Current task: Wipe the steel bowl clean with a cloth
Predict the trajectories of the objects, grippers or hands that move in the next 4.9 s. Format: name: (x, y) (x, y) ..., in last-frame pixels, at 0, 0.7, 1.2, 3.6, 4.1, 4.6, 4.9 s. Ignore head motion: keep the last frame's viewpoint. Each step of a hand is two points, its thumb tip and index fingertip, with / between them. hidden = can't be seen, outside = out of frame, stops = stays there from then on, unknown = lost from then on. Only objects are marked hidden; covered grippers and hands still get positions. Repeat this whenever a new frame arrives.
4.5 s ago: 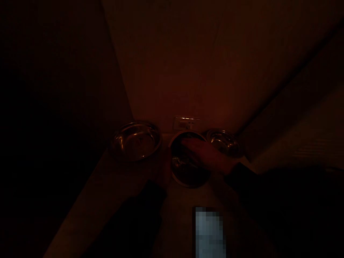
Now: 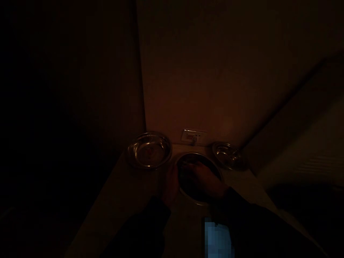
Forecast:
dark cloth: (189, 178) (192, 176) (185, 179) (187, 185) (183, 176) (184, 172) (184, 180)
right hand: (190, 175)/(182, 172) (190, 171)/(186, 170) (186, 180)/(178, 176) (187, 186)/(178, 182) (183, 180)/(177, 174) (184, 174)/(178, 167) (185, 185)/(178, 180)

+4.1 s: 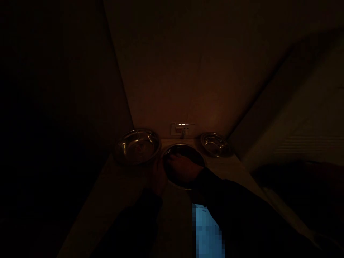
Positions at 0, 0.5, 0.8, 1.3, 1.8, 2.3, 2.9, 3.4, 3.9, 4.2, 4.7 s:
dark cloth: (173, 168) (173, 164) (173, 171) (174, 163) (173, 167) (182, 160) (182, 161) (176, 161) (182, 163) (188, 167) (186, 163)
right hand: (173, 171)/(167, 166) (174, 165)/(167, 160) (175, 175)/(168, 171) (175, 164)/(170, 159) (169, 172)/(167, 166) (178, 162)/(179, 156) (179, 162)/(179, 155) (174, 160)/(173, 156) (182, 160)/(180, 159) (186, 160)/(185, 161) (185, 159)/(183, 159)

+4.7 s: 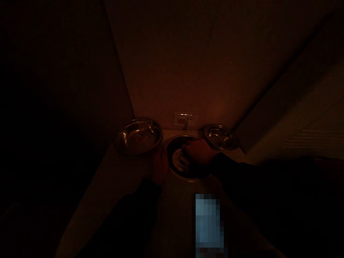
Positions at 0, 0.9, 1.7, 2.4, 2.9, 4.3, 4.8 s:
dark cloth: (188, 155) (188, 168) (189, 169) (179, 158) (182, 167) (179, 149) (176, 152)
right hand: (187, 150)/(185, 150) (187, 174)/(186, 172) (190, 172)/(186, 174) (178, 155)/(175, 154) (181, 169)/(175, 170) (177, 143)/(177, 140) (174, 148)/(172, 142)

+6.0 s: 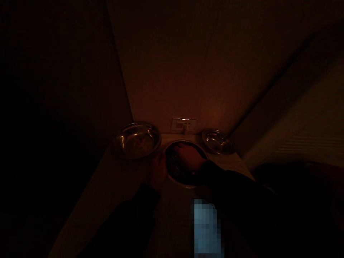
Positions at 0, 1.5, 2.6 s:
dark cloth: (175, 158) (182, 173) (196, 164)
right hand: (176, 156)/(174, 152) (182, 177)/(177, 175) (197, 162)/(192, 165)

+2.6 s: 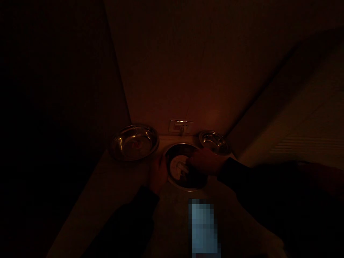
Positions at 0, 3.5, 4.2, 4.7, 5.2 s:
dark cloth: (194, 166) (174, 176) (175, 180) stops
right hand: (194, 164)/(190, 166) (173, 183)/(169, 170) (167, 180)/(171, 178) (168, 181)/(172, 179) (169, 183)/(173, 179)

